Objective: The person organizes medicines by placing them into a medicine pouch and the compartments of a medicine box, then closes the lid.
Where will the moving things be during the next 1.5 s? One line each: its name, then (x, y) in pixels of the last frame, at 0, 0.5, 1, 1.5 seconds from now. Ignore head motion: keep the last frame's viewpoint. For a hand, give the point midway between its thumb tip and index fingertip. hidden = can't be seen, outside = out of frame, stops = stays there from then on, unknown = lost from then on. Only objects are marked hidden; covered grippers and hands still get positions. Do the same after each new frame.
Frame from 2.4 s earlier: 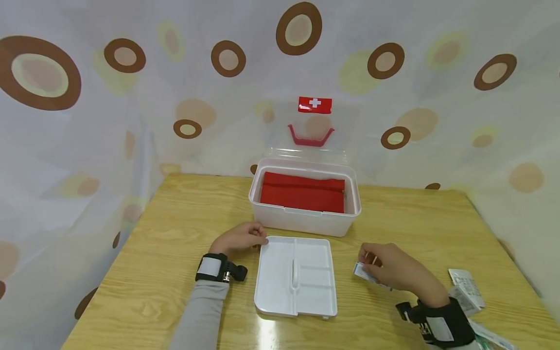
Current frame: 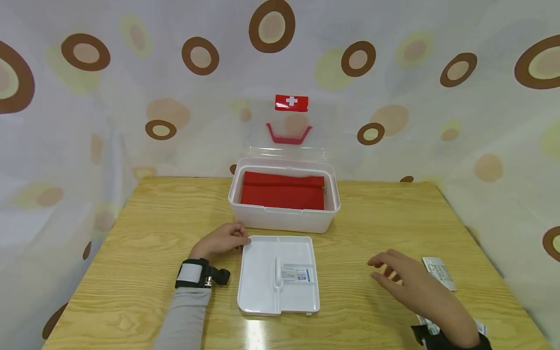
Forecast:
right hand: (371, 266) (440, 286) (436, 284) unknown

